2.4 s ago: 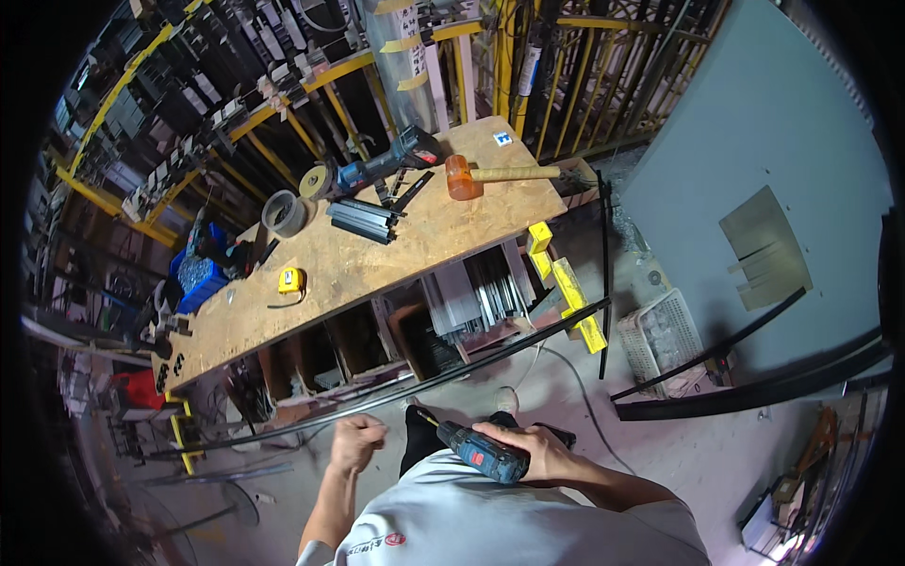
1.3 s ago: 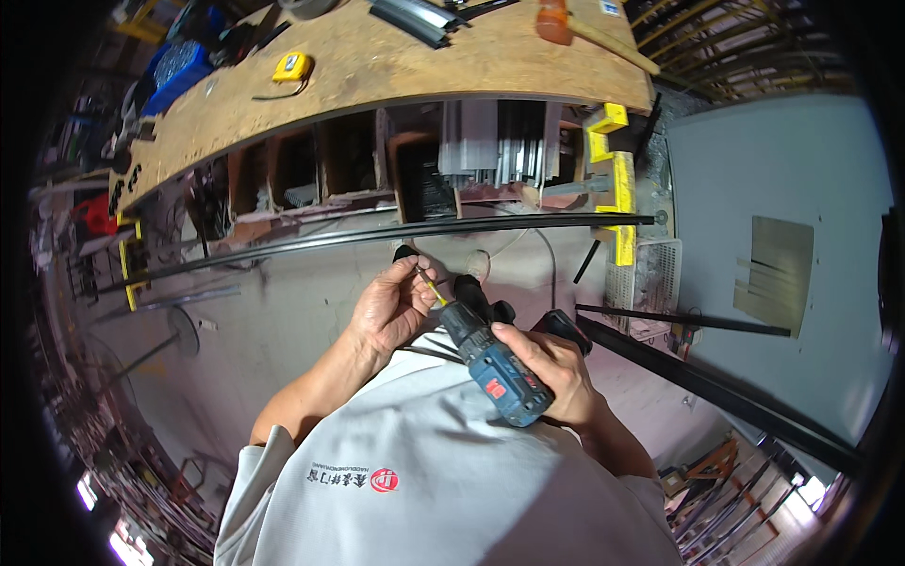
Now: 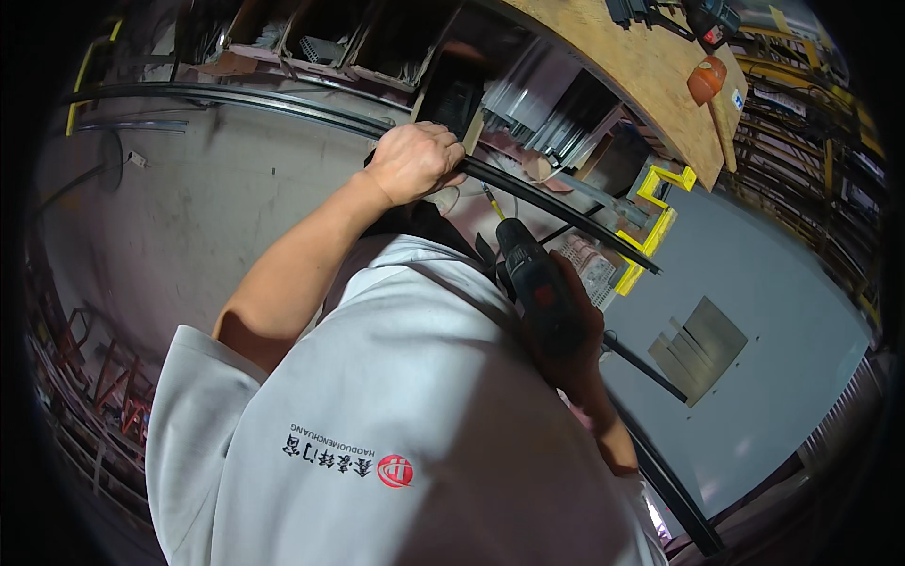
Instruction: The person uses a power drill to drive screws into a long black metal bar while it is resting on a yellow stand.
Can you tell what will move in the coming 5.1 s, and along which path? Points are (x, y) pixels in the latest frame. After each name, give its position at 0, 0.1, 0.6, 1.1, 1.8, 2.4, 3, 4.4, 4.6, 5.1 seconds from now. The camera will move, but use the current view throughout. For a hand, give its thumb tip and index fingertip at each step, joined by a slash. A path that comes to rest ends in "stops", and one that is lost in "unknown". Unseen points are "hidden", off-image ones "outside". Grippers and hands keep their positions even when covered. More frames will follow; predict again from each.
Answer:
blue cordless drill with yellow bit: (539, 290) (540, 287) (544, 278) (539, 288) (549, 297) (534, 260) (554, 278) (317, 204) (281, 262) (262, 343)
long black metal bar: (389, 133) (386, 132) (381, 133) (369, 130) (371, 137) (367, 136) (295, 107) (341, 119) stops
small screw: hidden hidden hidden hidden hidden hidden hidden hidden (271, 54) (191, 185)
left hand: (458, 177)/(446, 159) (459, 179)/(449, 158) (461, 182)/(448, 162) (463, 180)/(452, 171) (460, 193)/(459, 171) (465, 198)/(454, 177) (447, 131)/(429, 117) unknown
right hand: (523, 311)/(555, 252) (520, 309)/(556, 249) (527, 304)/(555, 241) (536, 307)/(551, 238) (556, 312)/(549, 247) (541, 283)/(538, 204) (533, 289)/(550, 233) (303, 230)/(367, 144) (301, 268)/(319, 182) (278, 343)/(263, 286)

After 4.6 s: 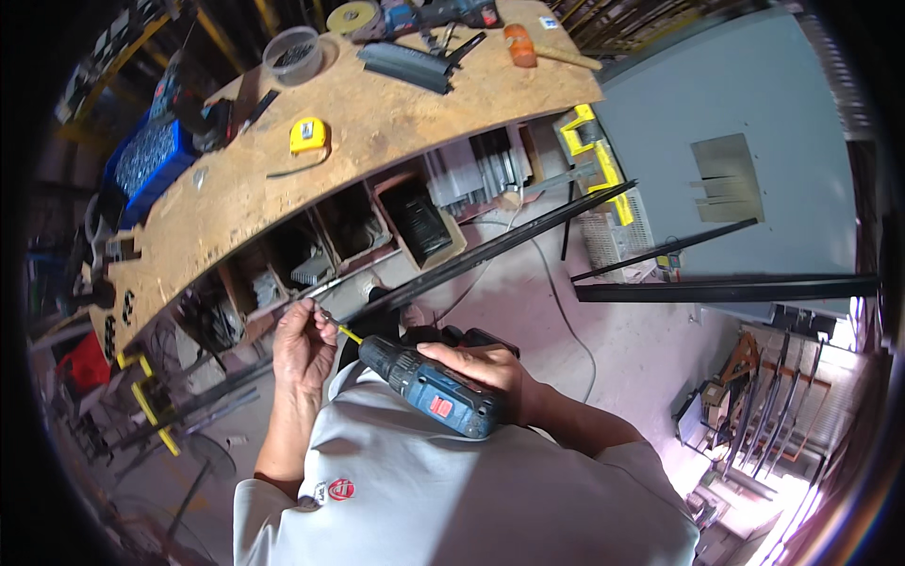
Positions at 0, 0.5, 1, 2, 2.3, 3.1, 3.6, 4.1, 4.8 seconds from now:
blue cordless drill with yellow bit: (436, 391) (452, 447) (376, 467) (275, 441) (280, 432) (269, 426) (264, 424) (274, 418) (295, 439)
long black metal bar: (389, 303) (389, 303) (389, 303) (315, 334) (312, 332) (327, 329) (336, 344) (335, 352) (318, 334)
small screw: (320, 310) (338, 407) (300, 394) (279, 380) (274, 376) (276, 370) (293, 367) hidden hidden
left hand: (300, 301)/(308, 305) (322, 404)/(331, 406) (289, 400)/(299, 398) (279, 372)/(264, 367) (284, 370)/(268, 365) (290, 373)/(277, 364) (280, 371)/(276, 372) (276, 376)/(273, 378) (262, 374)/(259, 371)
right hand: (445, 387)/(423, 345) (463, 438)/(434, 412) (403, 450)/(381, 427) (328, 438)/(296, 400) (336, 434)/(305, 390) (322, 427)/(293, 374) (296, 392)/(319, 406) (329, 421)/(314, 389) (346, 447)/(323, 402)

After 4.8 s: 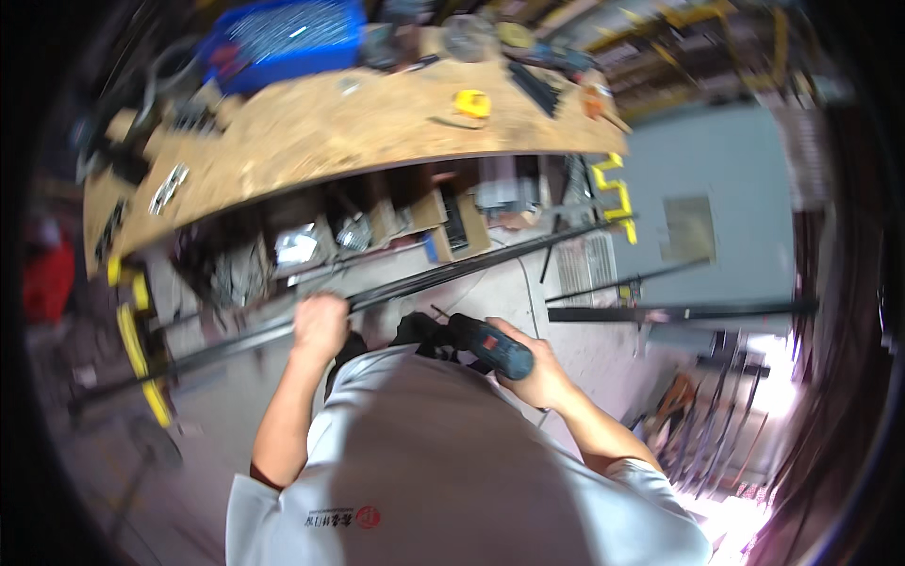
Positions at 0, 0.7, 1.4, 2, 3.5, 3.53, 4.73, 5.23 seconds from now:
blue cordless drill with yellow bit: (491, 347) (521, 361) (550, 335) (612, 259) (375, 70) stops
long black metal bar: (389, 291) (396, 288) (386, 282) (380, 285) (314, 323) stops
left hand: (342, 318)/(336, 314) (355, 313)/(343, 308) (414, 290)/(407, 286) (415, 289)/(412, 286) (263, 357)/(264, 356) stops
right hand: (501, 369)/(488, 322) (511, 378)/(512, 373) (540, 345)/(541, 337) (594, 278)/(598, 224) (270, 72)/(269, 32) (271, 71)/(269, 32) (260, 81)/(246, 50) (316, 43)/(322, 32)

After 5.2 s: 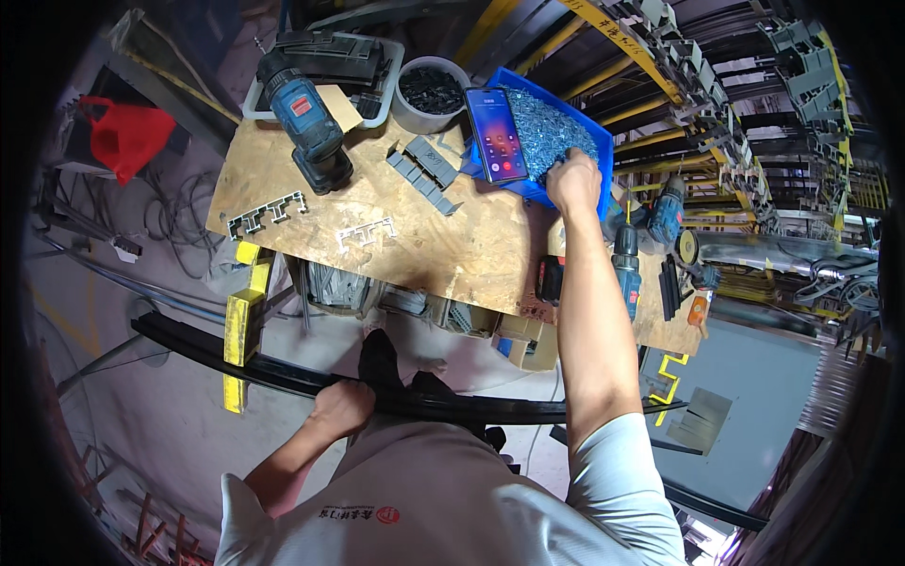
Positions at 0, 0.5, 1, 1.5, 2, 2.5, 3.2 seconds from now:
long black metal bar: (424, 406) (426, 403) (474, 408) (500, 402) (486, 400) (453, 397) (475, 400)
left hand: (364, 404)/(361, 402) (360, 409)/(359, 399) (297, 396)/(295, 383) (270, 374)/(271, 364) (312, 394)/(309, 381) (378, 396)/(373, 395) (410, 403)/(405, 402)
right hand: (562, 170)/(568, 157) (563, 157)/(570, 149) (521, 434)/(516, 437) (556, 409)/(537, 399) (562, 405)/(545, 396) (605, 401)/(585, 399) (618, 405)/(595, 414)

